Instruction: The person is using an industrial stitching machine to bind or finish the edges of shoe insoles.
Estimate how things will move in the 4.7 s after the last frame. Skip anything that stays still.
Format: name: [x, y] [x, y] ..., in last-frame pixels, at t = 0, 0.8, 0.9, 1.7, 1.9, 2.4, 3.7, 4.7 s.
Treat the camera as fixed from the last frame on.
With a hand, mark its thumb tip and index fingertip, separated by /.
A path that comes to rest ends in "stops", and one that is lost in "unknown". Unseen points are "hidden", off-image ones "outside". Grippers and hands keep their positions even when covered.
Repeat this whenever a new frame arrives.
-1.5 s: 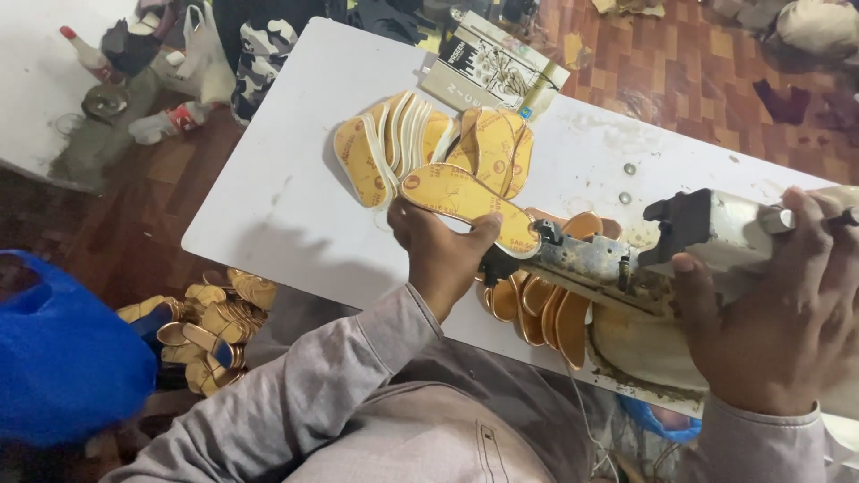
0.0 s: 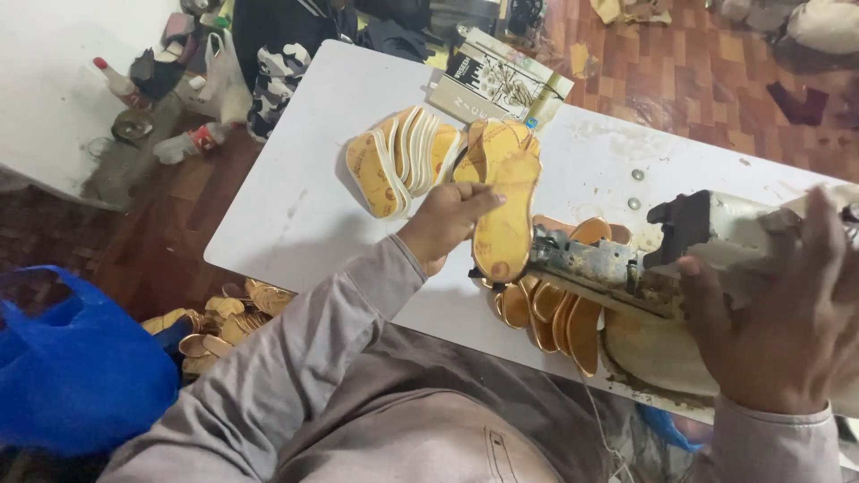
yellow insole with tan back: [506, 217] [536, 356] [558, 331] [569, 316] stops
yellow insole with white edge and tan back: [373, 174] [370, 171] [372, 167] [554, 287] [536, 309] [565, 338] [526, 254] [499, 207]
left hand: [501, 196]/[501, 197] [391, 177]/[327, 157] [389, 170]/[346, 155] [444, 288]/[444, 196] [516, 326]/[517, 291] [557, 340]/[546, 327] [529, 242]/[494, 239] [499, 194]/[482, 184]
right hand: [704, 265]/[825, 207] [570, 377]/[570, 383] [578, 348]/[575, 352] [540, 364]/[527, 318] [504, 378]/[511, 331] [593, 360]/[533, 322] [686, 277]/[821, 185] [682, 247]/[788, 189]

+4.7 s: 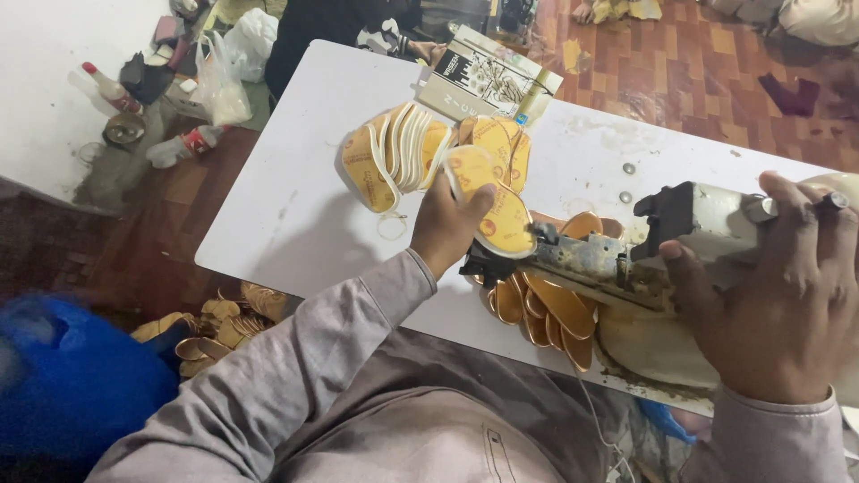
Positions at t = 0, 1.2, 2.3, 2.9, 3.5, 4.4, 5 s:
yellow insole with white edge and tan back: [490, 203] [473, 251] [507, 204] [466, 216] [496, 229] [516, 265] [523, 317]
left hand: [490, 189]/[473, 180] [506, 230]/[496, 224] [507, 196]/[495, 200] [479, 226]/[463, 208] [525, 228]/[522, 223] [514, 254]/[505, 215] [498, 376]/[523, 365]
right hand: [669, 239]/[772, 180] [669, 243]/[776, 179] [669, 243]/[771, 182] [669, 244]/[774, 181] [668, 245]/[777, 187] [669, 242]/[778, 181] [583, 370]/[547, 335]

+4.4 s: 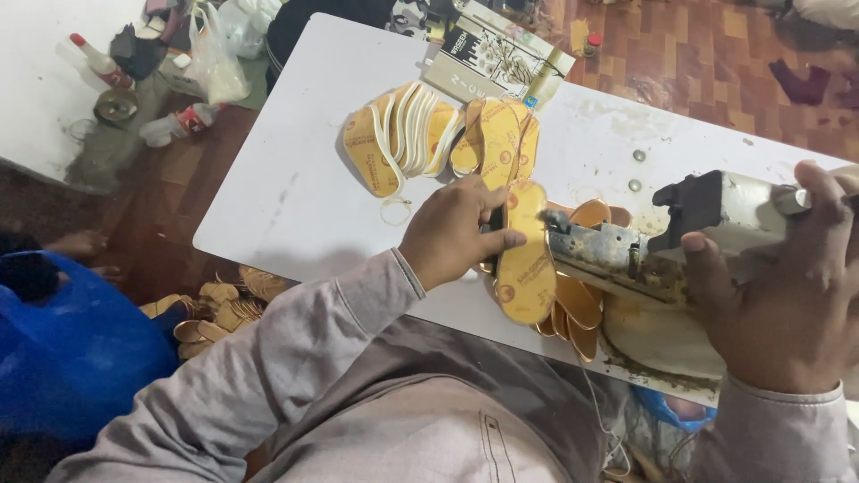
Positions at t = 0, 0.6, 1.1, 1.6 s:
yellow insole with white edge and tan back: [525, 252] [537, 308] [497, 340] [580, 306]
left hand: [523, 241]/[514, 201] [514, 369]/[540, 358] [475, 269]/[468, 230] [437, 138]/[382, 85]
right hand: [690, 232]/[809, 169] [596, 362]/[557, 325] [531, 376]/[518, 367] [580, 350]/[576, 341]

